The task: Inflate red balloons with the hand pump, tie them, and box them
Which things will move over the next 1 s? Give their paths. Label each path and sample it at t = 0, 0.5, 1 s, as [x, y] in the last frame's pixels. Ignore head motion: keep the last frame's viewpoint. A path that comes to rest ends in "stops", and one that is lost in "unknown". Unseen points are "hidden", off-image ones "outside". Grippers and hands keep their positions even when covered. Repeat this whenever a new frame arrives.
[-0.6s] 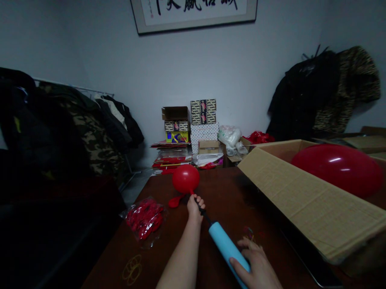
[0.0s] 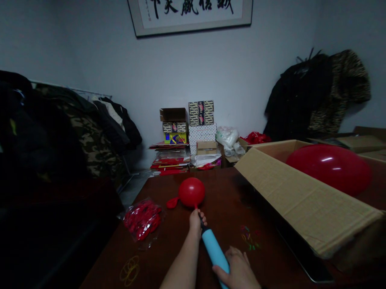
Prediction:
light blue hand pump: [215, 251] [226, 274] [220, 263]

